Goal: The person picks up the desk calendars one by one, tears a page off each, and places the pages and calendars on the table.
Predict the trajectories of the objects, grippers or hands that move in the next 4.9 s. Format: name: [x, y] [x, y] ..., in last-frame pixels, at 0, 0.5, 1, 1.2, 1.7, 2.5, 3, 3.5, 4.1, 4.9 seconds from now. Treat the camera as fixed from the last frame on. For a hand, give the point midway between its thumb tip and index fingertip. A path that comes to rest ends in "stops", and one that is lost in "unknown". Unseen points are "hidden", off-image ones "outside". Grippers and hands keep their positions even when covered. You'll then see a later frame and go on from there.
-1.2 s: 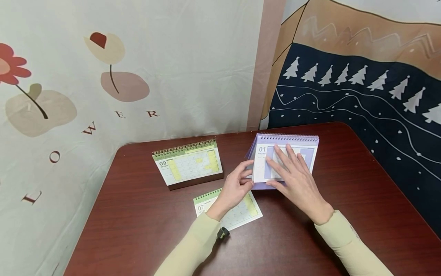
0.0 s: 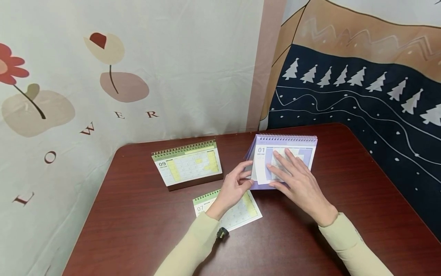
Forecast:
purple January calendar page: [285, 160] [285, 160] [285, 159] [285, 158] [285, 156] [282, 154] [285, 152] [288, 146] [292, 142] [293, 141]
right hand: [263, 176] [265, 178] [267, 178] [269, 177] [274, 173] [285, 165] [296, 151] [302, 139] [304, 131] [303, 127]

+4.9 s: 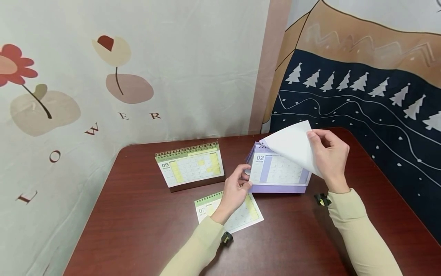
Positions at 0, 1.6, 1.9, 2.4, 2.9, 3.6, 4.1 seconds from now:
purple desk calendar: [281, 168] [284, 169] [275, 170] [277, 171] [263, 169] [269, 158] [269, 157]
purple January calendar page: [296, 144] [301, 138] [327, 132] [356, 125] [380, 116] [333, 144] [319, 158]
left hand: [245, 176] [246, 178] [240, 181] [238, 180] [227, 182] [235, 172] [236, 169]
right hand: [305, 131] [314, 118] [347, 113] [383, 110] [406, 105] [354, 126] [332, 149]

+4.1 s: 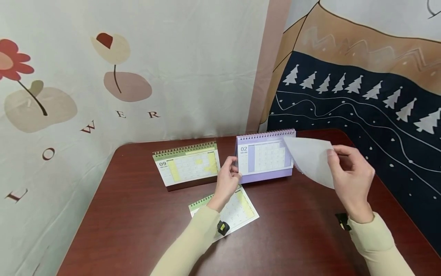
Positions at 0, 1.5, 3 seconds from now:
purple January calendar page: [314, 159] [285, 192] [287, 196]
right hand: [327, 150] [274, 210] [269, 226]

